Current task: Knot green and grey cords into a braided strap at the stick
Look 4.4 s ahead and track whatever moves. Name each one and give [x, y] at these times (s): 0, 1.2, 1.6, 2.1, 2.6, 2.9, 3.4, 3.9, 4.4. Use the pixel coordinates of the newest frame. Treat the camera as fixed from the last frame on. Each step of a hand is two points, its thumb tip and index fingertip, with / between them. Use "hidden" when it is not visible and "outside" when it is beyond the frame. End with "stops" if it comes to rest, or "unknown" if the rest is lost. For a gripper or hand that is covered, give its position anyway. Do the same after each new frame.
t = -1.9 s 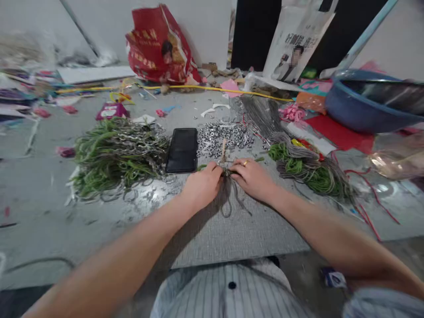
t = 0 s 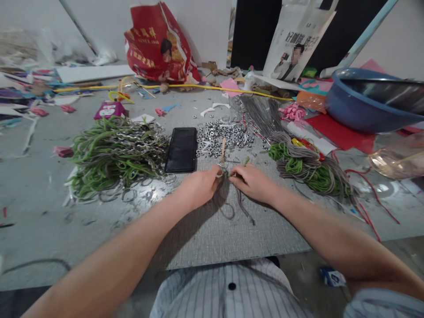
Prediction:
left hand: [218, 178]/[217, 175] [223, 183]/[216, 181] [218, 186]/[216, 190] [219, 177]/[209, 180] [205, 178]/[200, 185] [199, 177]/[192, 187] [208, 179]/[213, 179] [215, 185]/[220, 186] [216, 186]/[220, 187]
right hand: [230, 179]/[229, 178] [232, 181]/[233, 182] [234, 185]/[236, 189] [230, 179]/[235, 177] [246, 168]/[252, 167] [248, 165]/[252, 165] [240, 147]/[242, 145] [242, 150]/[242, 153] [225, 183]/[225, 185]

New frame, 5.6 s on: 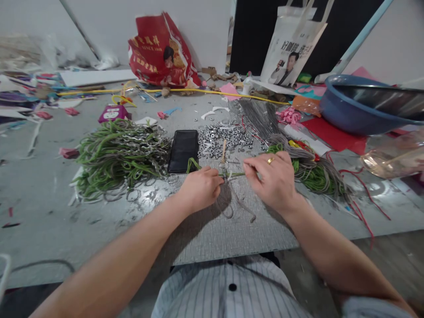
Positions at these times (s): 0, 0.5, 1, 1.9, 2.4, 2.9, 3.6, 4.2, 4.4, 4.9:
left hand: [217, 184]/[219, 186] [217, 185]/[220, 186] [216, 184]/[218, 185] [216, 186]/[220, 186] [220, 182]/[222, 183] [240, 189]/[232, 187] [225, 178]/[223, 186] [229, 175]/[224, 186] [227, 178]/[226, 183] [221, 181]/[224, 184]
right hand: [246, 166]/[242, 167] [233, 137]/[231, 139] [258, 169]/[258, 172] [257, 206]/[266, 214] [248, 175]/[251, 179] [233, 168]/[236, 172] [232, 180]/[223, 179] [232, 176]/[225, 177] [232, 177]/[227, 178] [230, 181]/[227, 182]

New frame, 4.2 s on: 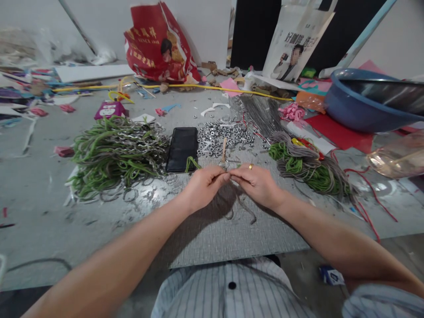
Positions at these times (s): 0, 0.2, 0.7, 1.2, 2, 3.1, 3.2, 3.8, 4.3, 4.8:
green and grey cord braid: [231, 178] [229, 179] [227, 179] [226, 177] [226, 177] [223, 181] [223, 181] [221, 180] [228, 177] [228, 177]
left hand: [229, 175]/[224, 185] [227, 178]/[226, 183] [221, 181]/[224, 184] [220, 182]/[222, 184] [222, 181]/[223, 184] [196, 192]/[189, 198] [204, 180]/[196, 186] [206, 165]/[207, 167] [225, 177]/[222, 183] [225, 180]/[227, 183]
right hand: [232, 176]/[225, 177] [232, 177]/[227, 178] [230, 181]/[228, 181] [232, 179]/[232, 181] [229, 180]/[227, 182] [227, 183]/[226, 180] [226, 183]/[225, 178] [225, 184]/[222, 177] [230, 180]/[225, 172] [230, 176]/[231, 178]

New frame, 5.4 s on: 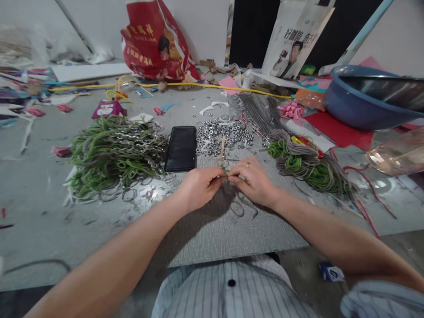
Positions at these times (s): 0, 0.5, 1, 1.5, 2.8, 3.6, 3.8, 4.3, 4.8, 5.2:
left hand: [221, 179]/[224, 184] [217, 180]/[219, 184] [216, 181]/[220, 184] [219, 180]/[221, 184] [223, 183]/[224, 181] [224, 184]/[224, 181] [223, 183]/[223, 181] [224, 183]/[223, 180] [219, 182]/[220, 176] [210, 183]/[210, 185]
right hand: [228, 177]/[230, 180] [227, 183]/[226, 179] [227, 183]/[226, 178] [225, 181]/[224, 178] [230, 180]/[230, 184] [228, 179]/[225, 179] [228, 181]/[227, 182] [241, 173]/[240, 176] [233, 180]/[230, 175] [233, 179]/[232, 180]

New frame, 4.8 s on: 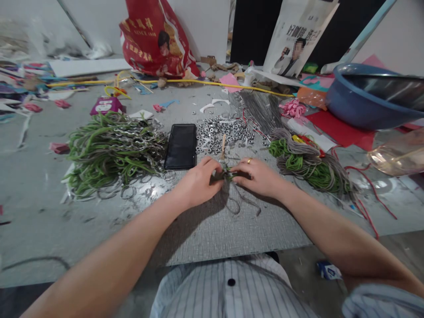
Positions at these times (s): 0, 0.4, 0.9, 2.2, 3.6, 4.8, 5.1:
left hand: [219, 181]/[221, 174] [210, 181]/[210, 183] [208, 181]/[207, 184] [227, 181]/[226, 178] [224, 182]/[225, 179] [224, 183]/[224, 182] [224, 182]/[224, 183]
right hand: [233, 178]/[230, 173] [234, 178]/[232, 179] [237, 177]/[235, 179] [244, 170]/[244, 172] [231, 169]/[231, 170] [230, 178]/[229, 182] [230, 176]/[228, 179]

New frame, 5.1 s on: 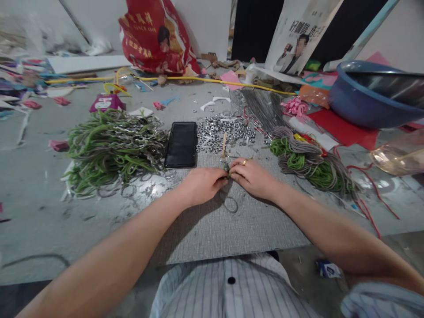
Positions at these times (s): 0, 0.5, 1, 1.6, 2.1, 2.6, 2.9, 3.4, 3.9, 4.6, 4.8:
left hand: [225, 180]/[225, 181] [224, 179]/[225, 179] [225, 181]/[225, 179] [235, 186]/[224, 177] [237, 196]/[226, 177] [238, 203]/[229, 175] [217, 177]/[222, 173] [214, 174]/[219, 174] [214, 176]/[223, 176] stops
right hand: [230, 175]/[229, 178] [230, 178]/[232, 180] [231, 197]/[227, 163] [235, 207]/[229, 159] [230, 177]/[230, 156] [229, 171]/[231, 151] [230, 186]/[226, 182] [227, 186]/[224, 180] [227, 183]/[228, 177] [225, 202]/[225, 194] [225, 217]/[225, 205]

